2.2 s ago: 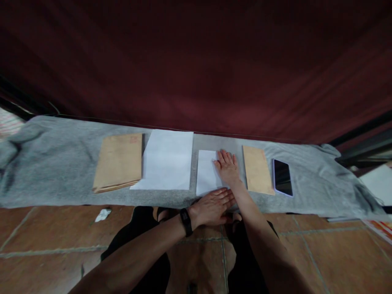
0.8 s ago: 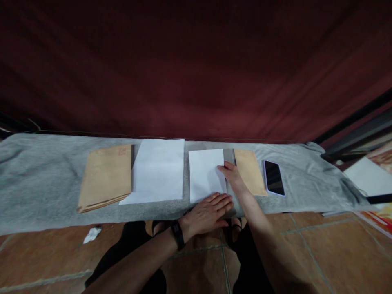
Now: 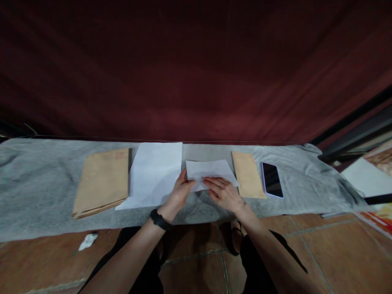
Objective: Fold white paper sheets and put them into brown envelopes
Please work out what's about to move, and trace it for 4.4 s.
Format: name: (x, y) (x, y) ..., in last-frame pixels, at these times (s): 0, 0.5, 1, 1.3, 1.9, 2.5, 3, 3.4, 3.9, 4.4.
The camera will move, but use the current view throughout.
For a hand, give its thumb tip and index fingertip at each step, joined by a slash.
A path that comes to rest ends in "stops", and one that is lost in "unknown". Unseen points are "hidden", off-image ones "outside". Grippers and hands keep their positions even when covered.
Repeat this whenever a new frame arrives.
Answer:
left hand: (197, 181)/(193, 169) (189, 186)/(189, 166) (200, 191)/(201, 175) (212, 198)/(211, 183) (213, 197)/(213, 184) (212, 194)/(212, 183) (205, 185)/(206, 172) (210, 183)/(209, 171) (217, 199)/(215, 178) (216, 196)/(215, 178)
right hand: (209, 191)/(202, 183) (211, 187)/(211, 173) (211, 187)/(210, 175) (214, 186)/(210, 175) (216, 181)/(215, 170) (211, 181)/(207, 172) (208, 180)/(206, 170) (212, 177)/(210, 166) (221, 172)/(223, 163) (225, 174)/(227, 167)

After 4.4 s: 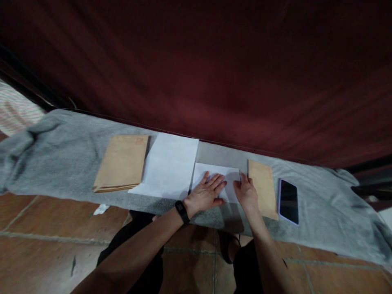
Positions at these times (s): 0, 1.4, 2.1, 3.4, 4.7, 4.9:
left hand: (224, 203)/(226, 184) (219, 191)/(222, 178) (217, 186)/(219, 172) (220, 190)/(222, 177) (220, 189)/(220, 175) (218, 187)/(219, 173)
right hand: (238, 182)/(241, 175) (221, 180)/(221, 170) (223, 181)/(225, 170) (225, 181)/(228, 170) stops

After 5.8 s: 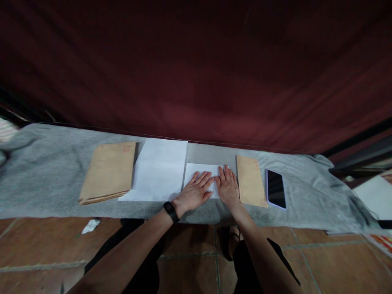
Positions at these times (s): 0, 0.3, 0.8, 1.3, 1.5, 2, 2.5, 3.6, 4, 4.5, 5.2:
left hand: (212, 193)/(215, 180) (212, 194)/(213, 181) (207, 184)/(208, 172) (208, 183)/(207, 170) (206, 182)/(207, 170) (205, 181)/(204, 169) (212, 190)/(214, 178) (213, 192)/(215, 179) (214, 193)/(215, 179) (215, 197)/(219, 183) (214, 198)/(216, 183)
right hand: (218, 179)/(220, 168) (213, 181)/(214, 170) (214, 179)/(215, 168) (213, 181)/(214, 170) (210, 182)/(210, 171) (214, 180)/(217, 169) (218, 180)/(221, 169) (227, 179)/(231, 175) (228, 182)/(226, 177) (228, 183)/(226, 181) (213, 182)/(214, 172)

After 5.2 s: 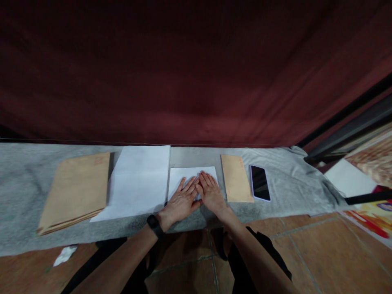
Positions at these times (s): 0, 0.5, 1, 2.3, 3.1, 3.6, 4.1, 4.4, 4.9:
left hand: (201, 202)/(202, 186) (194, 203)/(198, 191) (192, 203)/(199, 191) (194, 188)/(196, 175) (195, 190)/(196, 177) (193, 190)/(196, 176) (192, 183)/(190, 171) (191, 183)/(185, 171) (193, 193)/(193, 180)
right hand: (199, 186)/(200, 175) (202, 180)/(205, 169) (197, 183)/(196, 173) (198, 184)/(199, 173) (203, 183)/(207, 171) (197, 188)/(196, 176) (199, 184)/(199, 172) (202, 182)/(206, 171) (203, 182)/(207, 170)

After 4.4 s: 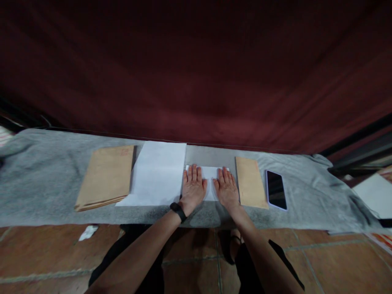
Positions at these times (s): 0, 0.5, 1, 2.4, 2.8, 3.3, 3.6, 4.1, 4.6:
left hand: (205, 181)/(199, 168) (207, 191)/(208, 178) (213, 208)/(217, 192) (211, 207)/(210, 190) (210, 200)/(210, 185) (208, 188)/(208, 175) stops
right hand: (216, 182)/(220, 170) (216, 182)/(221, 170) (218, 181)/(221, 171) (211, 183)/(211, 171) (213, 184)/(214, 172) (214, 185)/(216, 173) (215, 186)/(217, 174) (218, 189)/(224, 176) (211, 191)/(210, 179)

